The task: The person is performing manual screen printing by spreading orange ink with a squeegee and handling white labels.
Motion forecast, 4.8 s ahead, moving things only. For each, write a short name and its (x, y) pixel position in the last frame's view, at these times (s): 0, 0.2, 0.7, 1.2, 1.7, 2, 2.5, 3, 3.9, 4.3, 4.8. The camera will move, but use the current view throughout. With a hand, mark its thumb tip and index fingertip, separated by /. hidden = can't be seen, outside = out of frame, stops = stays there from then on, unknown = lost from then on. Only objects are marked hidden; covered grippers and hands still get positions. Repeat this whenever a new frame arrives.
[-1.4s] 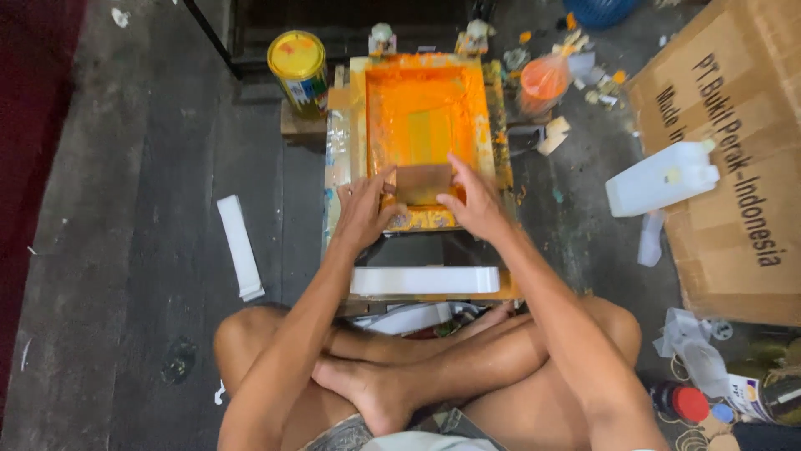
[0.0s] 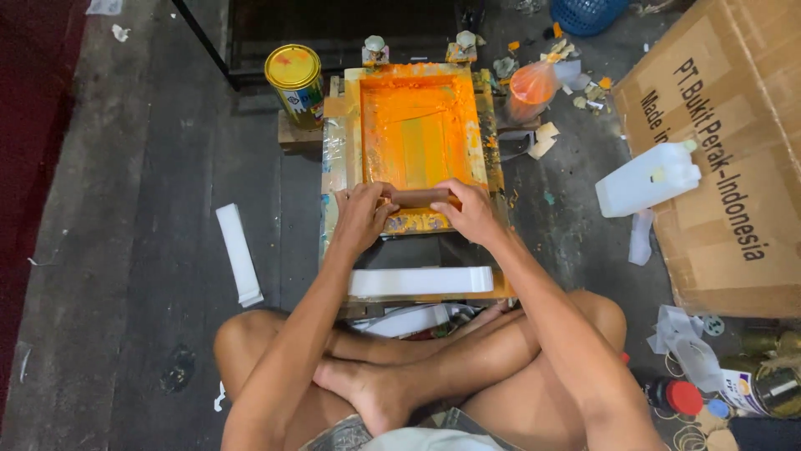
wooden squeegee: (419, 198) (420, 201) (414, 169) (407, 107) (413, 160) (419, 192) (413, 192) (409, 136) (414, 173) (417, 199) (412, 183)
left hand: (394, 205)/(394, 198) (396, 212)/(395, 193) (394, 186)/(384, 154) (390, 119)/(384, 102) (387, 163)/(389, 152) (392, 198)/(390, 188) (396, 207)/(387, 183) (387, 149)/(380, 117) (387, 179)/(393, 168) (397, 211)/(392, 196) (394, 199)/(383, 168)
right hand: (437, 203)/(433, 190) (436, 210)/(434, 187) (427, 182)/(437, 143) (429, 123)/(433, 84) (433, 161)/(425, 154) (432, 197)/(433, 183) (429, 204)/(436, 170) (425, 152)/(431, 110) (430, 172)/(424, 168) (432, 205)/(436, 191) (430, 197)/(441, 156)

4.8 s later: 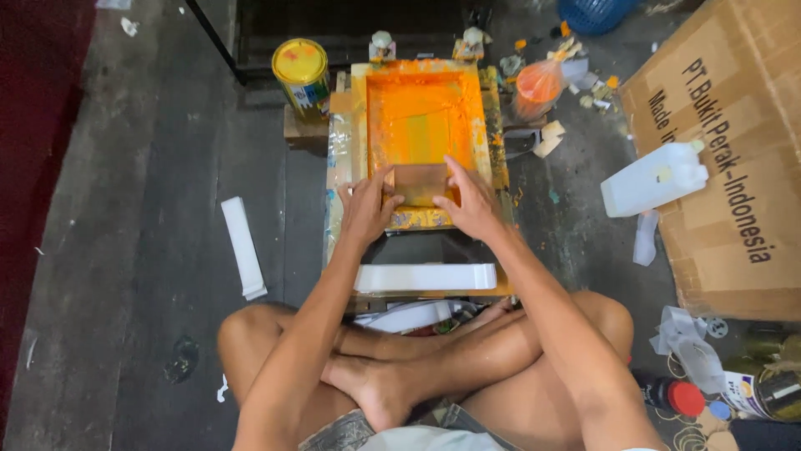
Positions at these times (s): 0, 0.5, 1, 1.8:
wooden squeegee: (419, 183) (415, 126) (419, 137) (420, 196)
left hand: (401, 199)/(390, 167) (396, 142)/(384, 103) (390, 138)/(401, 128) (403, 211)/(396, 191)
right hand: (437, 197)/(448, 156) (432, 143)/(444, 99) (439, 137)/(430, 128) (438, 205)/(445, 186)

